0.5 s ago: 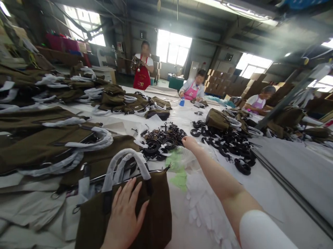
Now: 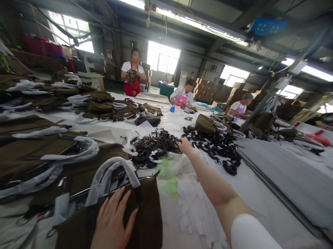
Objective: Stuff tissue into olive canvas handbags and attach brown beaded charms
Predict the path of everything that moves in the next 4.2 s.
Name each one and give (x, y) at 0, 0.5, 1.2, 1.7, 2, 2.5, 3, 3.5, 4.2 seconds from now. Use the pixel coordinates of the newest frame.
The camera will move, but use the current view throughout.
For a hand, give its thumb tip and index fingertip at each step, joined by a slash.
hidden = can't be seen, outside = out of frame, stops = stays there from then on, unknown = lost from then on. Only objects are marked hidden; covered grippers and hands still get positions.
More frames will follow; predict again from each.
olive canvas handbag with wrapped handles: (114, 221) (114, 225) (113, 228) (113, 228) (113, 228) (122, 233) (115, 233) outside (134, 244)
brown beaded charm with bear pendant: hidden (188, 189) (174, 202) (170, 213) (170, 226) (181, 238) (157, 215) (155, 222) (149, 217)
left hand: (132, 210)/(130, 193) (160, 206)/(160, 188) (170, 205)/(166, 205) (166, 215)/(173, 205) (165, 215)/(168, 218) (146, 193)/(151, 190) (137, 182)/(133, 180) (132, 193)/(129, 198) (139, 198)/(132, 209)
right hand: (176, 141)/(176, 141) (186, 163)/(184, 165) (185, 195)/(186, 211) (170, 207)/(167, 210) (173, 214)/(172, 230) (170, 213)/(174, 226) (154, 192)/(155, 195) (147, 195)/(148, 206) (147, 195)/(147, 204)

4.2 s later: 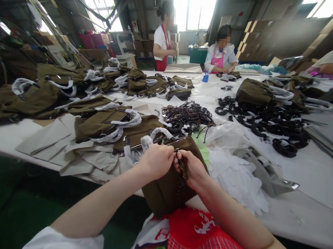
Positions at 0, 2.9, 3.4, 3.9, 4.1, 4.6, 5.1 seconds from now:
olive canvas handbag with wrapped handles: (172, 180) (306, 77) stops
olive canvas handbag with wrapped handles: (143, 133) (142, 134) (178, 184) (180, 201) (180, 182) (184, 182) (181, 180)
left hand: (173, 154)/(169, 160) (123, 134)/(126, 133) (171, 142)/(172, 157) (173, 177)/(176, 175) (168, 164)/(171, 159) (172, 166)/(175, 161) (170, 164)/(173, 159)
right hand: (180, 153)/(180, 159) (206, 174)/(206, 178) (209, 177)/(201, 178) (191, 187)/(190, 181) (181, 189)/(179, 185) (175, 189)/(176, 196) (180, 180)/(176, 179)

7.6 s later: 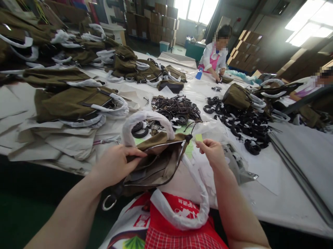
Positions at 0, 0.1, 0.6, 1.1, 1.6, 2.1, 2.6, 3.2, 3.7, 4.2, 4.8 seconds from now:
olive canvas handbag with wrapped handles: (151, 165) (152, 166) (166, 173) (163, 172) (162, 167) (165, 163) (166, 166) (156, 159) (162, 188) (149, 186) (155, 188)
left hand: (139, 158)/(142, 156) (141, 160)/(146, 159) (154, 164)/(164, 164) (153, 163)/(163, 161) (159, 160)/(166, 158) (160, 160)/(168, 158) (151, 171)/(153, 151) (161, 172)/(167, 164) (141, 186)/(156, 186) (168, 161)/(169, 164) (167, 165)/(166, 173)
right hand: (193, 142)/(195, 148) (199, 139)/(198, 146) (169, 166)/(166, 170) (172, 163)/(170, 164) (172, 160)/(168, 158) (166, 170)/(164, 174) (162, 169)/(166, 179) (167, 165)/(173, 176) (162, 158)/(154, 146) (162, 165)/(158, 177) (205, 142)/(203, 143)

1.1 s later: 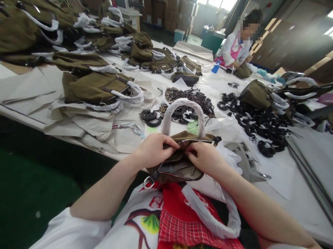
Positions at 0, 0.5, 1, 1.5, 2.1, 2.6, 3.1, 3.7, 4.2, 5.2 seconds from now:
olive canvas handbag with wrapped handles: (180, 159) (178, 155) (182, 151) (186, 153) (176, 146) (190, 168) (165, 170) (171, 172) stops
thin clear tag fastener: hidden hidden hidden hidden hidden hidden hidden hidden (205, 132) (186, 145)
left hand: (172, 149)/(180, 149) (177, 147)/(183, 146) (178, 147)/(186, 147) (174, 154)/(178, 136) (181, 158)/(186, 151) (174, 163)/(189, 165) (186, 149)/(185, 152) (183, 153)/(181, 160) stops
right hand: (187, 152)/(185, 153) (186, 150)/(182, 148) (182, 158)/(179, 162) (180, 155)/(184, 165) (186, 152)/(192, 162) (189, 143)/(179, 131) (175, 154)/(171, 164) (218, 138)/(216, 139) (212, 139)/(207, 136) (194, 136)/(189, 138)

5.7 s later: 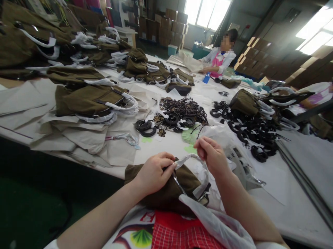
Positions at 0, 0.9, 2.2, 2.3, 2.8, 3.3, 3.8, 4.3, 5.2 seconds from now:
olive canvas handbag with wrapped handles: (166, 188) (163, 189) (159, 192) (159, 192) (158, 191) (152, 190) (155, 182) (162, 175) (167, 185)
thin clear tag fastener: (197, 144) (171, 169) (164, 170) (164, 170) (165, 170) (166, 169) (167, 169) (173, 162) (169, 168)
coiled black strap: (144, 125) (144, 125) (144, 125) (144, 125) (144, 125) (144, 125) (142, 124) (151, 118) (169, 134)
left hand: (176, 164)/(178, 170) (169, 163)/(172, 170) (158, 170)/(163, 172) (159, 170)/(163, 171) (165, 169)/(169, 170) (167, 154)/(166, 159) (157, 126)/(154, 125) (150, 127)/(151, 123) (168, 147)/(170, 141)
right hand: (199, 141)/(196, 150) (176, 176)/(184, 182) (166, 169)/(172, 183) (167, 169)/(172, 183) (169, 166)/(173, 180) (169, 168)/(168, 167) (174, 170)/(174, 177) (179, 161)/(178, 167) (172, 164)/(171, 172)

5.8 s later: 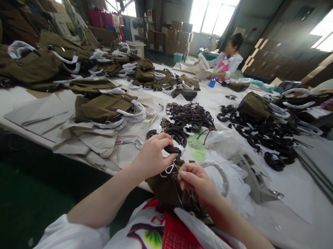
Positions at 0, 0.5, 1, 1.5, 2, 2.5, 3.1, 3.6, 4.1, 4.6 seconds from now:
olive canvas handbag with wrapped handles: (172, 190) (174, 188) (172, 188) (172, 190) (175, 194) (179, 188) (181, 189) (184, 195) (184, 193) (178, 192)
coiled black strap: (173, 141) (178, 147) (177, 143) (174, 145) (174, 146) (179, 153) (179, 160) (172, 158) (172, 156) (168, 162)
left hand: (174, 154)/(174, 150) (174, 155)/(180, 154) (178, 153)/(180, 154) (180, 157)/(181, 159) (178, 161)/(183, 162) (184, 182)/(189, 185) (180, 190)/(187, 195) (166, 176)/(167, 180) (170, 174)/(172, 178) (170, 159)/(174, 158)
right hand: (178, 172)/(179, 180) (179, 164)/(178, 172) (182, 161)/(179, 168) (178, 165)/(178, 175) (186, 162)/(178, 174) (179, 168)/(178, 181) (175, 174)/(175, 183) (176, 178)/(174, 180) (171, 180)/(170, 180) (179, 171)/(178, 174)

